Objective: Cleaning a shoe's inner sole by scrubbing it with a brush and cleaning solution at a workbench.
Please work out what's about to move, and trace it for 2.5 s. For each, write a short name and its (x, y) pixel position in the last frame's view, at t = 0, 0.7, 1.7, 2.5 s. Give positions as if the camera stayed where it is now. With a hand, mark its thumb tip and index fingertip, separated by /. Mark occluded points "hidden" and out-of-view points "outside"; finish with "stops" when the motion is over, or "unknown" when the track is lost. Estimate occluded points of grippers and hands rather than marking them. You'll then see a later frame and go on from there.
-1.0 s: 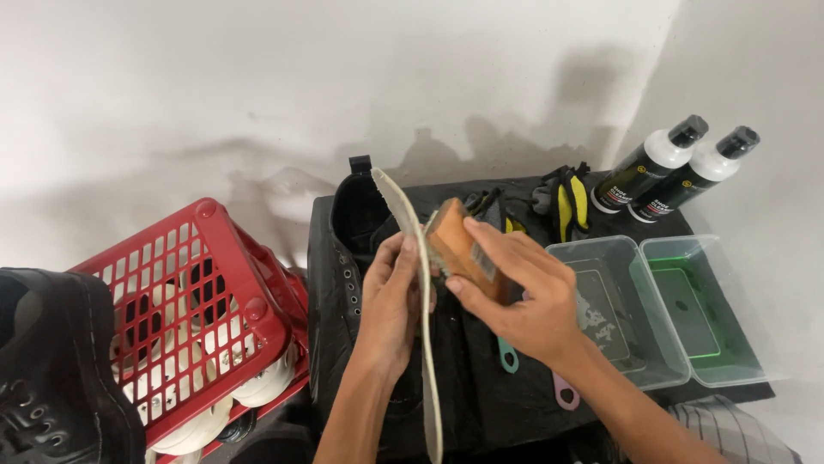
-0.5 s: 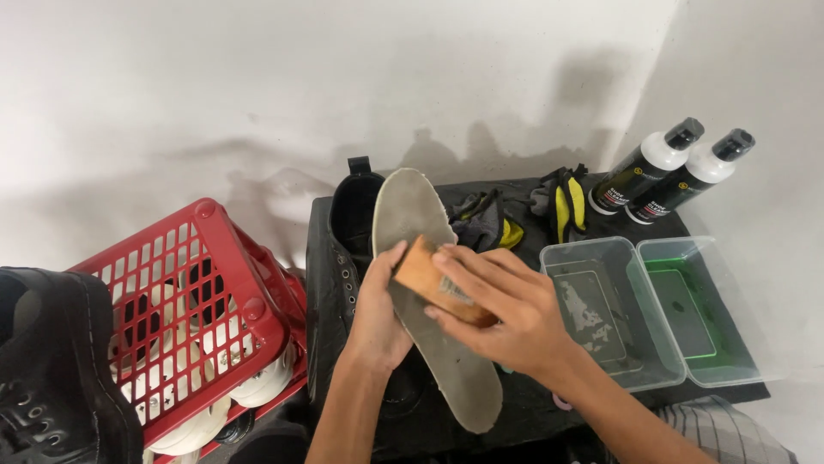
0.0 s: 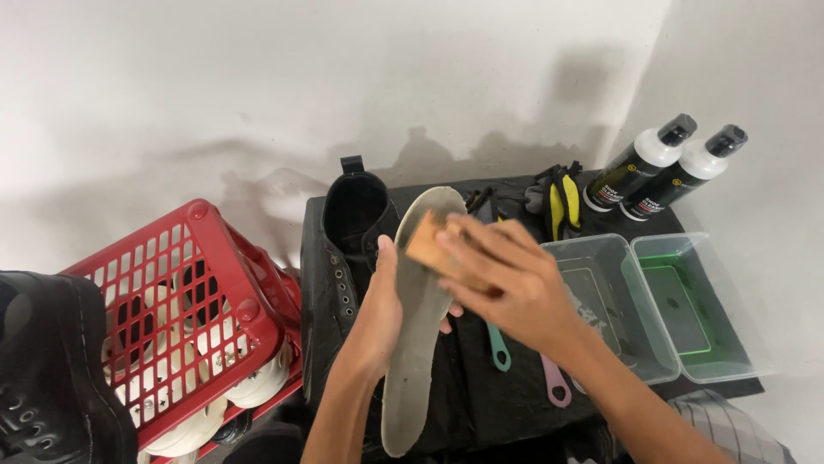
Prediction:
gray shoe insole: (417, 320) (420, 307) (394, 289) (403, 288)
wooden scrub brush: (448, 254) (460, 274) (539, 243) (673, 281)
left hand: (382, 233)/(459, 275) (372, 223)/(433, 238) (325, 233)/(404, 210) (355, 243)/(421, 229)
right hand: (442, 276)/(440, 242) (455, 294)/(444, 248) (538, 266)/(539, 198) (654, 285)/(676, 270)

